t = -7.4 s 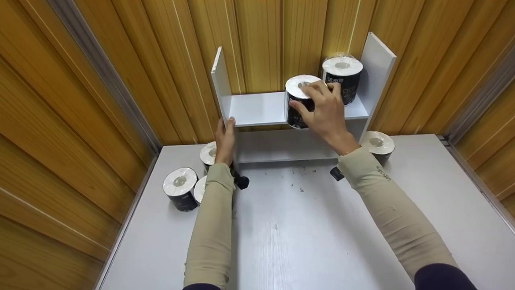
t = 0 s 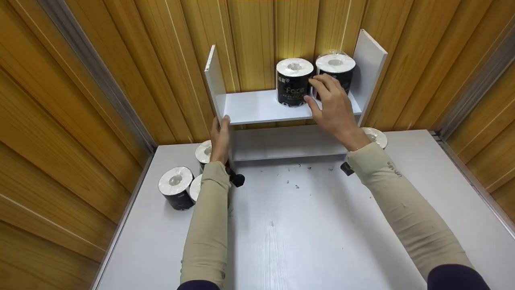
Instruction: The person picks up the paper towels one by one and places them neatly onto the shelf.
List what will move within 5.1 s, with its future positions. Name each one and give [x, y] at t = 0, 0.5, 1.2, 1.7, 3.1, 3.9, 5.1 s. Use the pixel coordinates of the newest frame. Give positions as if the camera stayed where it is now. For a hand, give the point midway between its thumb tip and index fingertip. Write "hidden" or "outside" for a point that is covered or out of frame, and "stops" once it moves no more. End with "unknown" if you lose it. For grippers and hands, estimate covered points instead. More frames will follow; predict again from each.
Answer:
right hand: [311, 90] [321, 97] [344, 97] [357, 102] [367, 123] [371, 135] [366, 145]

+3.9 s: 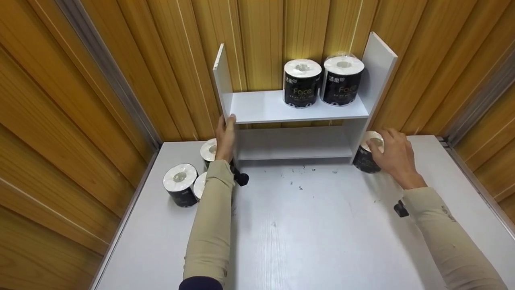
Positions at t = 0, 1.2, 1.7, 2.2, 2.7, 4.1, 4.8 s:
right hand: [377, 139] [372, 149] [370, 149] [371, 149] [373, 148] [378, 153] [375, 157]

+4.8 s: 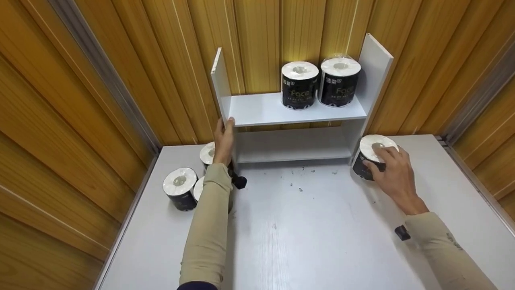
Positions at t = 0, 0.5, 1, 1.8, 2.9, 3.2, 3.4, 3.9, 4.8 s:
paper roll in black wrapper: [374, 158] [370, 158] [363, 154] [352, 146] [335, 141] [329, 139] [325, 138] [317, 136] [307, 129]
right hand: [374, 157] [370, 159] [365, 156] [356, 148] [337, 143] [332, 142] [328, 142] [320, 139] [308, 131]

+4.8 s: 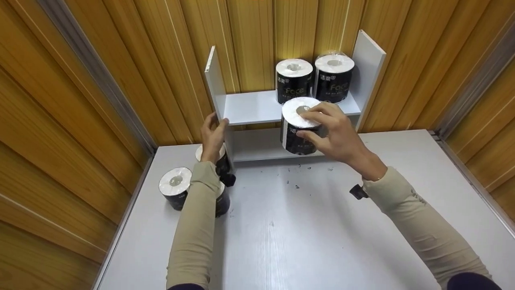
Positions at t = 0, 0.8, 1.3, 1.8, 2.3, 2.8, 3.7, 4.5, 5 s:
paper roll in black wrapper: [302, 126] [288, 122] [281, 118] [274, 116] [267, 112] [261, 112] [254, 104] [249, 99] [248, 97]
right hand: [303, 128] [288, 124] [280, 118] [273, 117] [266, 112] [257, 111] [250, 103] [244, 96] [242, 94]

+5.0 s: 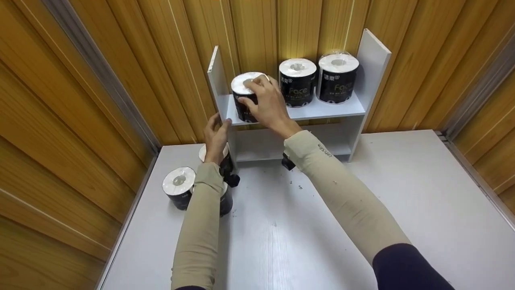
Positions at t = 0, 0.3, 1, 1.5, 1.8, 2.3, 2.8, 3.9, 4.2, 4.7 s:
paper roll in black wrapper: [251, 97] [251, 96] [252, 94] [252, 94] [252, 94] [253, 93] [252, 90] [251, 85] stops
right hand: [245, 94] [245, 92] [246, 89] [250, 90] [253, 92] [254, 91] [254, 89] stops

